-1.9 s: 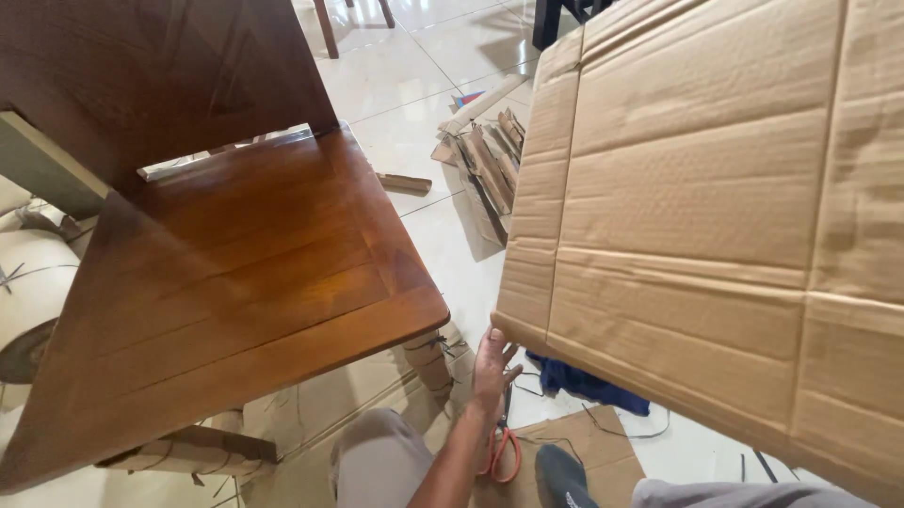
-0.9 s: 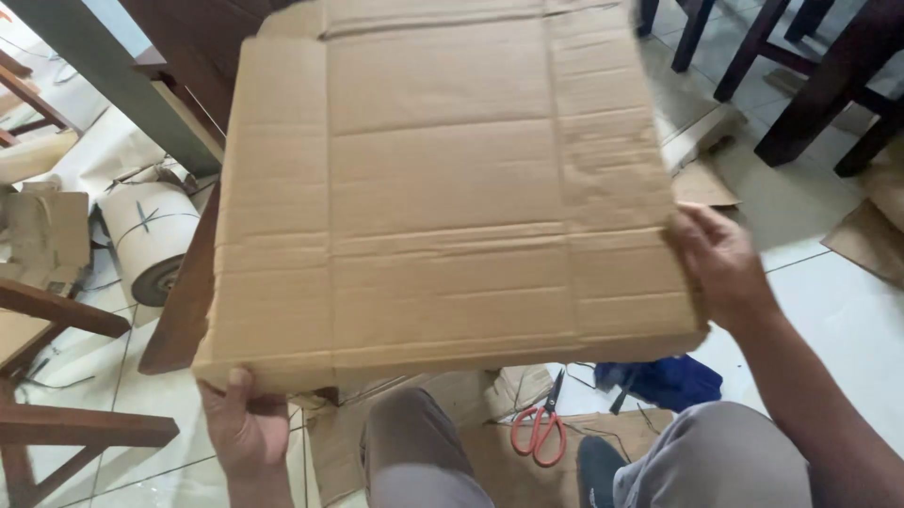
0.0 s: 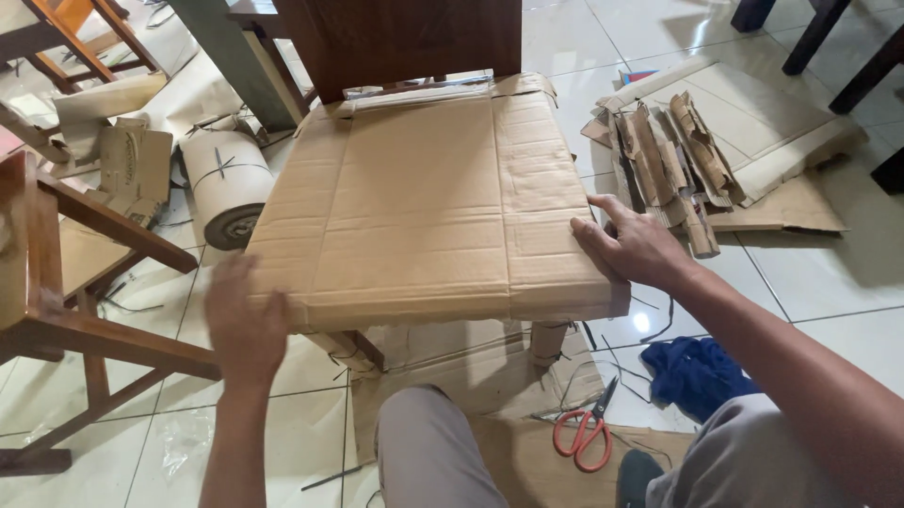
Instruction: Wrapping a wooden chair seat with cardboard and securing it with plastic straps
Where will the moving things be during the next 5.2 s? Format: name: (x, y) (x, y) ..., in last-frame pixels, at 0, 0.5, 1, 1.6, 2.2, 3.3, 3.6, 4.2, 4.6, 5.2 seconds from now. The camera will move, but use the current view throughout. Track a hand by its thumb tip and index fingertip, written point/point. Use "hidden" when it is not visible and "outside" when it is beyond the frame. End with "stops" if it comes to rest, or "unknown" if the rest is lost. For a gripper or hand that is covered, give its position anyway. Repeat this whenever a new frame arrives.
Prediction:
short black plastic strap: (667, 319) (584, 328) (582, 327) (628, 330) (676, 333) (679, 339) (687, 350) (734, 388) (775, 383) (836, 446)
left hand: (286, 293)/(263, 260) (458, 305)/(461, 256) (458, 287)/(456, 254) (488, 319)/(484, 296) (660, 381)/(660, 337) (591, 363)/(592, 365) (618, 373)/(625, 353) (601, 378)/(609, 369) (601, 378)/(604, 368) (601, 383)/(600, 373)
right hand: (578, 225)/(583, 200) (556, 283)/(549, 245) (540, 279)/(535, 253) (560, 290)/(548, 253) (653, 318)/(651, 308) (755, 327)/(751, 327) (715, 350)/(713, 348) (775, 369)/(772, 372) (854, 380)/(827, 384) (842, 408)/(840, 405)

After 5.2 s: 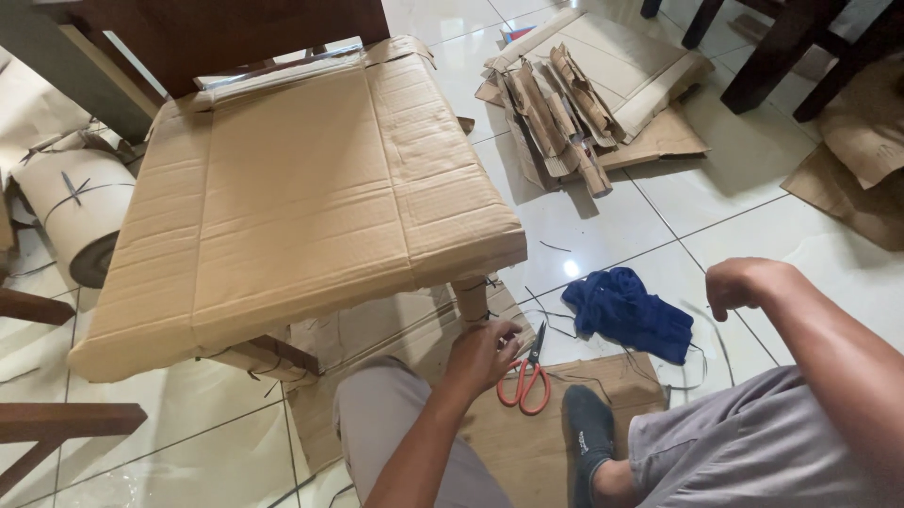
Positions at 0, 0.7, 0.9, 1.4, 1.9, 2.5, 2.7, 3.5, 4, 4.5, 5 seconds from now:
crinkled black plastic strap: hidden hidden hidden hidden hidden outside outside outside outside outside (175, 503)
left hand: (517, 342)/(516, 333) (503, 358)/(507, 344) (481, 371)/(479, 351) (326, 474)/(312, 438) outside outside outside outside outside outside outside
right hand: (723, 316)/(722, 314) (542, 358)/(531, 357) (506, 372)/(494, 378) (417, 426)/(392, 424) (348, 472)/(342, 468) (371, 450)/(358, 449) (378, 440)/(365, 442) (378, 449)/(363, 446) (367, 458)/(355, 454) outside (213, 450)/(237, 442)

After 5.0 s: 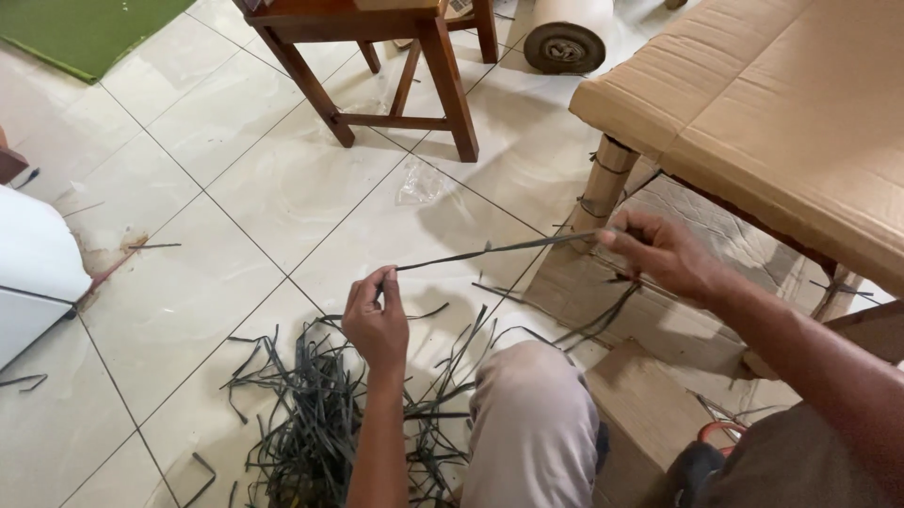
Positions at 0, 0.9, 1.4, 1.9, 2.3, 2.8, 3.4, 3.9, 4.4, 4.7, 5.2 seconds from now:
crinkled black plastic strap: (544, 243) (591, 399) stops
long black plastic strap: (424, 315) (386, 284) (565, 304) (575, 280) (614, 269) (660, 259) (701, 251) (668, 255) (734, 371) (646, 371) (652, 337)
left hand: (394, 271)/(394, 271) (360, 283)/(365, 279) (535, 320)/(539, 311) (373, 302)/(373, 312) (514, 285)/(524, 275) (633, 257)/(651, 247) (600, 221)/(605, 215) (647, 229)/(648, 224) (570, 157)/(562, 156) (569, 145)/(571, 139) (565, 155)/(566, 147)
right hand: (606, 239)/(615, 250) (581, 306)/(575, 293) (608, 231)/(585, 230) (710, 178)/(715, 178) (688, 201)/(678, 183) (671, 235)/(663, 228) (723, 256)/(723, 259) (678, 268)/(667, 252) (700, 228)/(692, 206) (689, 197)/(666, 185) (631, 187)/(616, 194)

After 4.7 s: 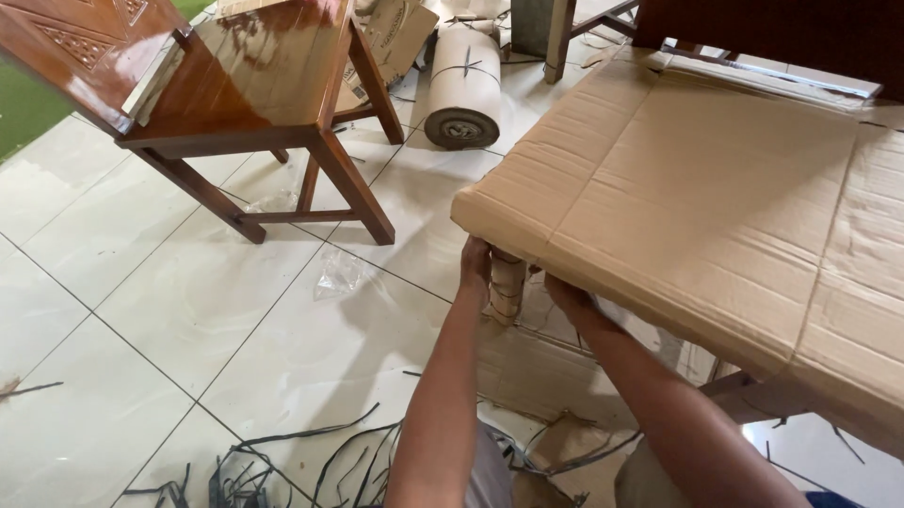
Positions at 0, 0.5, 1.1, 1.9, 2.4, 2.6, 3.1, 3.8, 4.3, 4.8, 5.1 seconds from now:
long black plastic strap: (600, 452) (599, 414) (539, 288) (687, 364) (670, 326) (672, 330) (634, 331) (637, 353) (571, 313) (637, 335) (652, 334)
left hand: (484, 228)/(486, 219) (483, 235)/(483, 226) (447, 248)/(435, 241) (678, 316)/(709, 316) (718, 365)/(739, 364) (733, 398)/(748, 386) (761, 428)/(750, 418) (826, 469)/(807, 451) (755, 374)/(723, 382) (750, 364)/(724, 372) (673, 375)/(656, 381)
right hand: (606, 260)/(584, 251) (550, 261)/(538, 267) (546, 325)/(535, 304) (702, 389)/(686, 359) (763, 413)/(744, 389) (761, 430)/(743, 404) (796, 453)/(783, 440) (834, 463)/(812, 446) (861, 451)/(858, 456) (898, 438)/(868, 410) (900, 428)/(873, 402)

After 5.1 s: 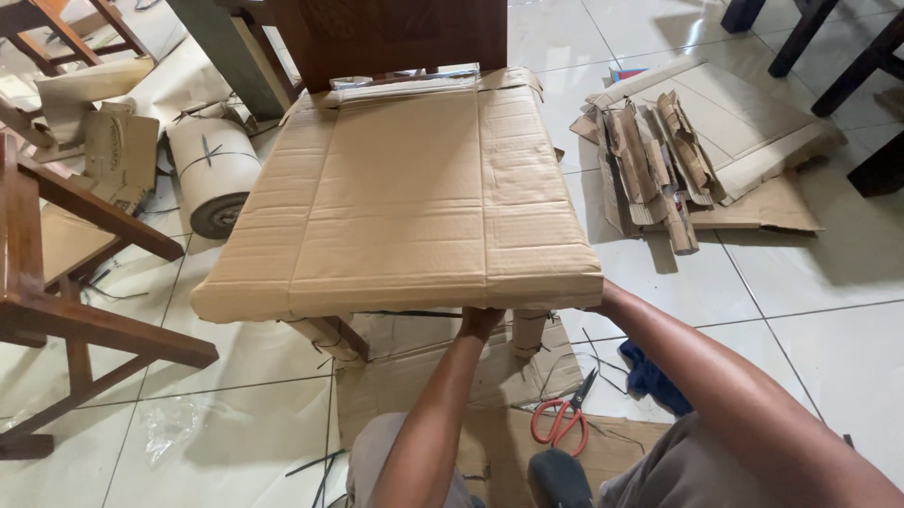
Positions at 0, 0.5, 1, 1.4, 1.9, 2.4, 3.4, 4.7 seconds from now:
long black plastic strap: (417, 313) (393, 327) (349, 344) (269, 363) (245, 357) (519, 190) (369, 230) (370, 228)
left hand: (451, 334)/(448, 345) (461, 314)/(460, 325) (457, 303)/(459, 313) (392, 342)/(394, 338) (207, 339)/(203, 335) (308, 197)/(308, 186) (536, 215)/(545, 208) (550, 215)/(561, 195)
right hand: (570, 287)/(555, 279) (579, 277)/(578, 268) (615, 225)/(595, 217) (555, 222)/(559, 217) (543, 222)/(542, 215) (535, 220)/(537, 218) (573, 203)/(576, 202) (584, 208)/(592, 205)

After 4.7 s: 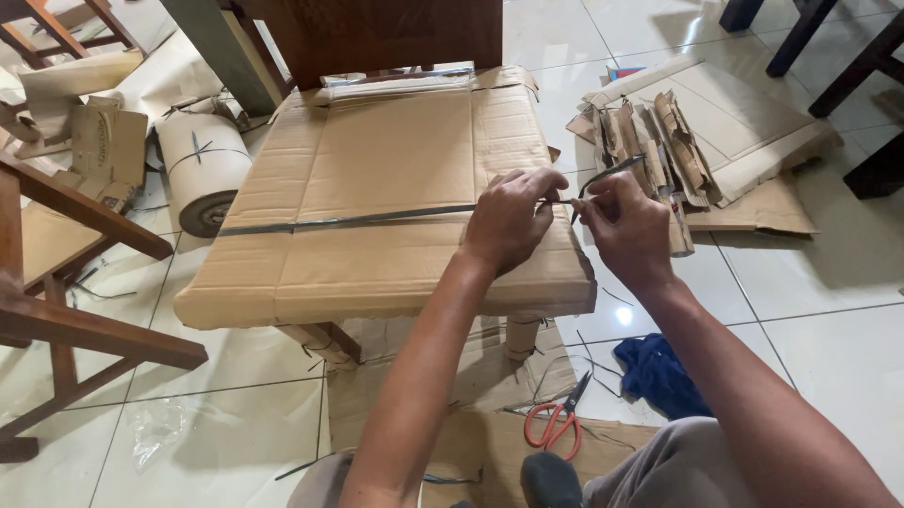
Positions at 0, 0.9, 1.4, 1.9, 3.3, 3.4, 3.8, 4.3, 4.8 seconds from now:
left hand: (549, 207)/(560, 187) (553, 205)/(576, 180) (553, 201)/(573, 163) (566, 211)/(581, 194) (569, 221)/(574, 217) (569, 217)/(573, 211) (574, 212)/(572, 203) (572, 216)/(568, 210) (562, 209)/(556, 209)
right hand: (583, 200)/(591, 197) (569, 214)/(569, 204) (574, 205)/(578, 195) (578, 203)/(578, 196) (582, 202)/(585, 195) (583, 201)/(588, 194) (588, 195)/(597, 190) (601, 195)/(608, 192) (605, 217)/(612, 213)

